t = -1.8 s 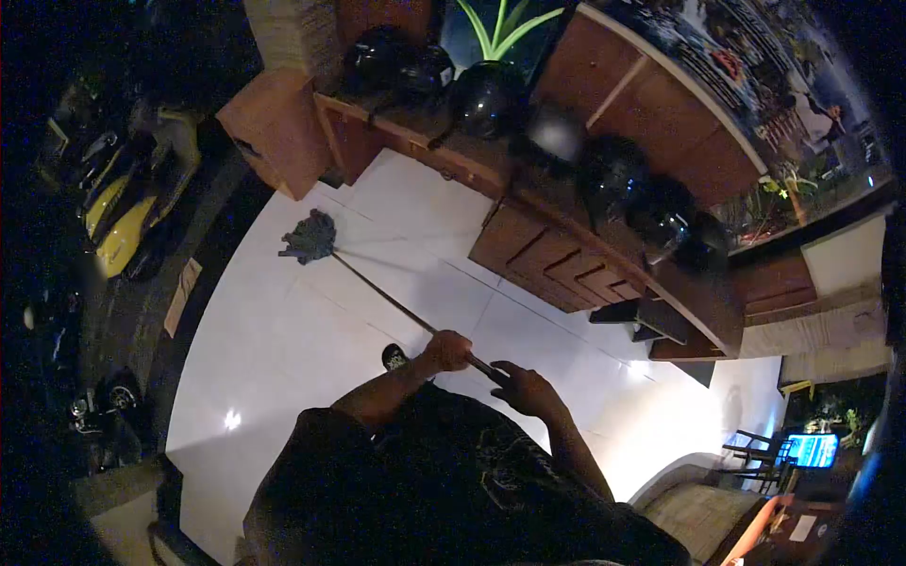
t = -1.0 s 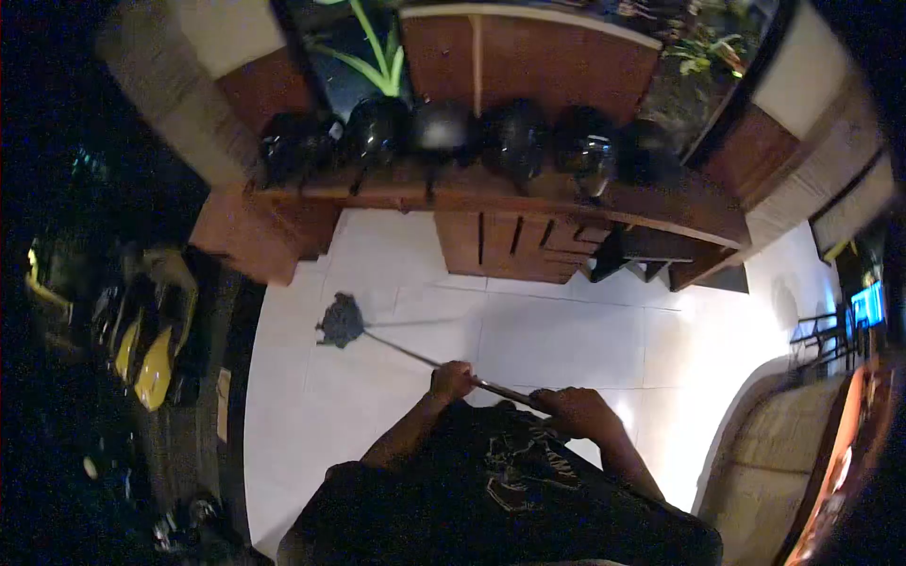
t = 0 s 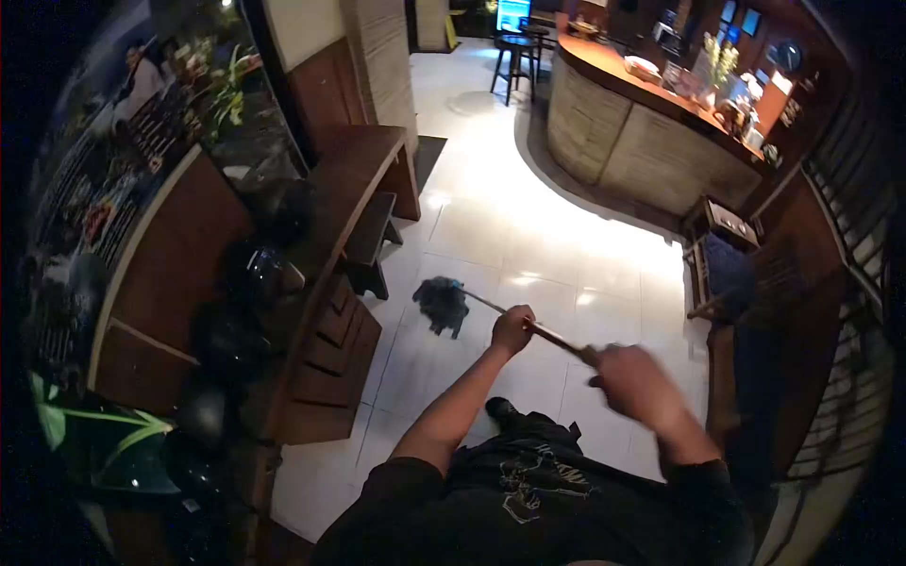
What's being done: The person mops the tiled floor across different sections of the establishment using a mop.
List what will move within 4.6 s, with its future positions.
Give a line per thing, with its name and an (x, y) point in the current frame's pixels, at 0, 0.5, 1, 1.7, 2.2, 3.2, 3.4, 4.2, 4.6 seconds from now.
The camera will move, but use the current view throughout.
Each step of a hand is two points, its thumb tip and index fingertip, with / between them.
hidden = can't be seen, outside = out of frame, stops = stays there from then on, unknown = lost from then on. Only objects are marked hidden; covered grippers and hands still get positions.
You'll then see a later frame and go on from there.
long-handled mop with blue-gray head: (495, 307) (443, 342) (453, 320) (498, 226) (488, 198) (465, 137) (465, 134) (470, 113) (471, 104)
left hand: (533, 323)/(530, 321) (435, 407)/(429, 404) (436, 411)/(439, 404) (521, 284)/(514, 284) (511, 238)/(506, 237) (474, 164)/(469, 162) (471, 158)/(467, 156) (475, 128)/(474, 126) (478, 116)/(476, 114)
right hand: (597, 385)/(593, 360) (489, 401)/(477, 373) (427, 381)/(432, 377) (483, 274)/(487, 271) (477, 244)/(478, 242) (453, 169)/(459, 167) (452, 165)/(456, 163) (462, 136)/(463, 135) (464, 128)/(464, 127)

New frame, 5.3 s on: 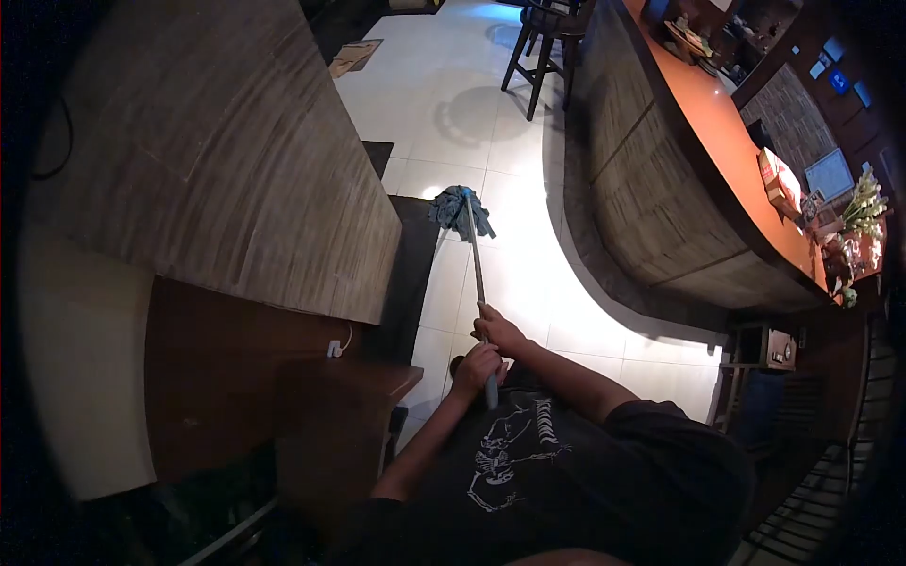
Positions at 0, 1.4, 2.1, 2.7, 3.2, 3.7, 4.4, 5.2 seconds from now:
long-handled mop with blue-gray head: (478, 273) (503, 146) (448, 79) (424, 60) (435, 32) (409, 36) (393, 20) (377, 27)
left hand: (503, 364)/(496, 366) (545, 200)/(546, 200) (512, 101)/(510, 100) (471, 69)/(470, 67) (496, 37)/(491, 35) (453, 40)/(450, 38) (436, 12)/(432, 12) (407, 29)/(404, 28)
right hand: (473, 336)/(479, 329) (549, 200)/(558, 197) (509, 84)/(508, 81) (476, 64)/(471, 59) (498, 23)/(494, 24) (460, 31)/(454, 29) outside (415, 6)/(415, 11)

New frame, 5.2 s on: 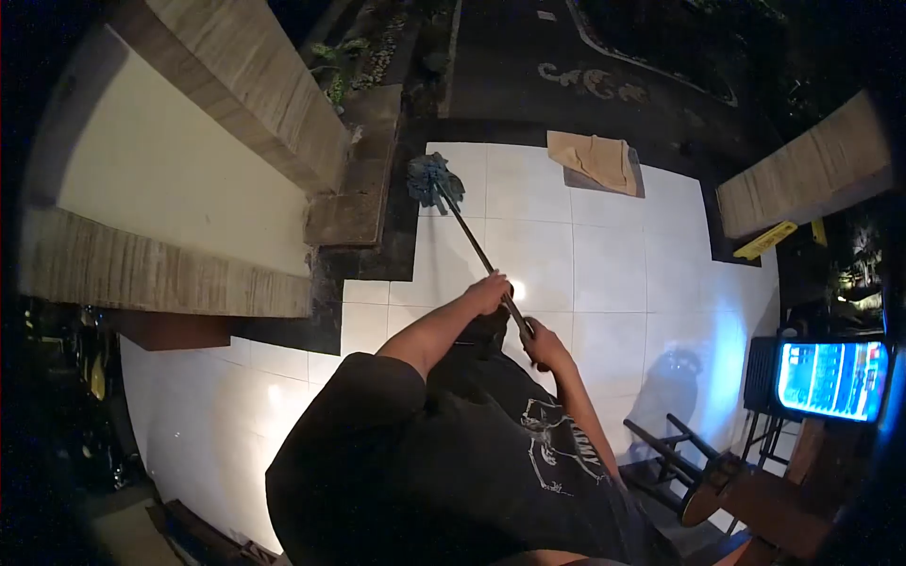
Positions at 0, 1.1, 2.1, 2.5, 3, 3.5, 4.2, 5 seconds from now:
long-handled mop with blue-gray head: (473, 241) (595, 199) (596, 196) (569, 175) (667, 211) (797, 269) (776, 260) (784, 266)
left hand: (500, 299)/(504, 292) (640, 255)/(639, 249) (652, 249)/(647, 244) (618, 224)/(613, 222) (688, 253)/(684, 253) (778, 319)/(772, 309) (748, 272)/(756, 278) (755, 292)/(755, 292)
right hand: (520, 329)/(525, 321) (684, 270)/(676, 253) (687, 250)/(682, 238) (654, 226)/(646, 213) (790, 280)/(785, 263) (834, 343)/(833, 341) (764, 259)/(760, 270) (787, 279)/(782, 286)

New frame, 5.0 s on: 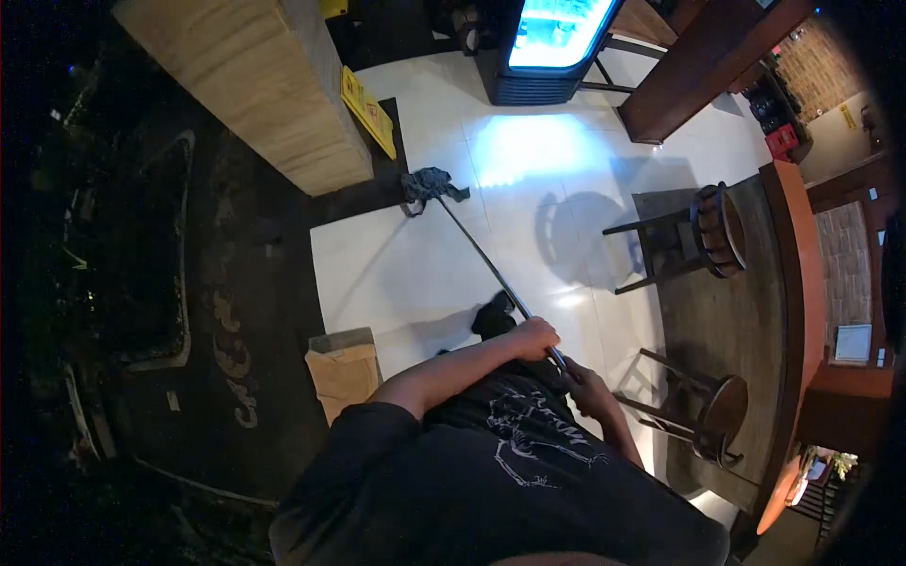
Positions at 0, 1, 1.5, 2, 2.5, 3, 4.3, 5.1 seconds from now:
long-handled mop with blue-gray head: (487, 262) (573, 181) (586, 123) (666, 134) (656, 114) (670, 125) (669, 95) (679, 89)
left hand: (546, 354)/(544, 347) (606, 264)/(604, 257) (613, 179)/(608, 173) (652, 182)/(652, 177) (653, 159)/(646, 155) (662, 174)/(661, 171) (670, 139)/(664, 135) (669, 71)/(659, 85)
right hand: (563, 376)/(561, 358) (636, 271)/(635, 261) (648, 175)/(647, 181) (662, 160)/(673, 166) (672, 151)/(675, 153) (699, 160)/(694, 167) (682, 105)/(685, 116) (651, 89)/(657, 103)

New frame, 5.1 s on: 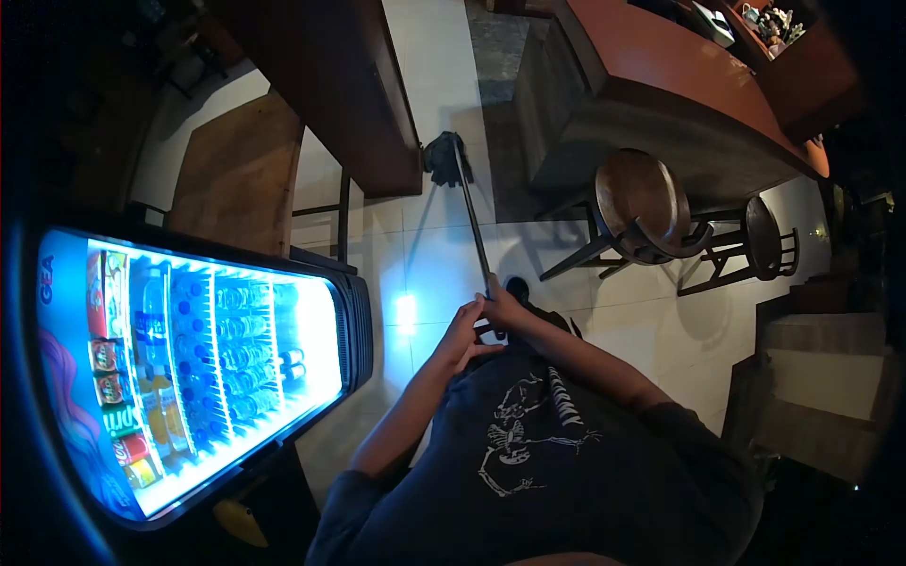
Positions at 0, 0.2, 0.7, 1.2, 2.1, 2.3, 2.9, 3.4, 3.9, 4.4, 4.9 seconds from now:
long-handled mop with blue-gray head: (476, 233) (463, 211) (481, 133) (458, 80) (474, 24) (473, 15) outside outside outside outside outside
left hand: (481, 296)/(486, 302) (475, 281)/(461, 287) (504, 212)/(486, 206) (466, 133)/(450, 122) (451, 42)/(447, 35) (436, 27)/(430, 25) outside outside outside outside outside
right hand: (473, 296)/(487, 276) (454, 279)/(457, 261) (467, 211)/(473, 205) (445, 139)/(447, 134) (448, 60)/(451, 59) (440, 47)/(440, 49) outside outside outside outside outside

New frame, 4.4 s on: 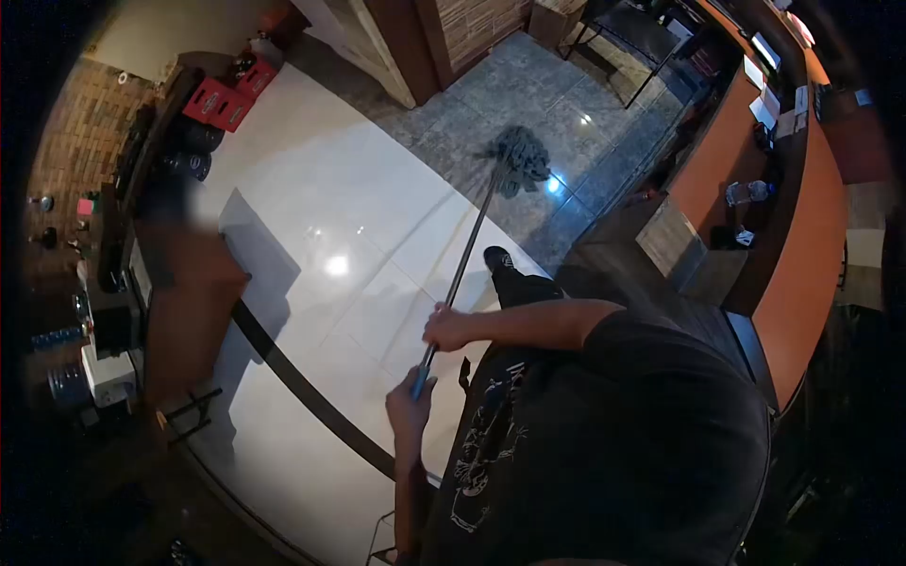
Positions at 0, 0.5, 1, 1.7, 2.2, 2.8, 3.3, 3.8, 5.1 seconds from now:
long-handled mop with blue-gray head: (466, 255) (489, 153) (431, 228) (411, 172) (333, 293) (350, 191) (265, 339) (261, 267) (277, 117)
left hand: (432, 381)/(416, 370) (446, 245)/(436, 232) (361, 393)/(352, 403) (351, 270)/(344, 282) (291, 424)/(290, 434) (328, 267)/(322, 259) (266, 448)/(272, 451) (274, 349)/(282, 356) (315, 145)/(315, 142)
right hand: (440, 348)/(440, 344) (458, 225)/(462, 219) (383, 378)/(388, 362) (375, 247)/(380, 243) (314, 406)/(318, 396) (344, 231)/(348, 227) (287, 418)/(284, 417) (290, 322)/(286, 321) (292, 136)/(306, 136)

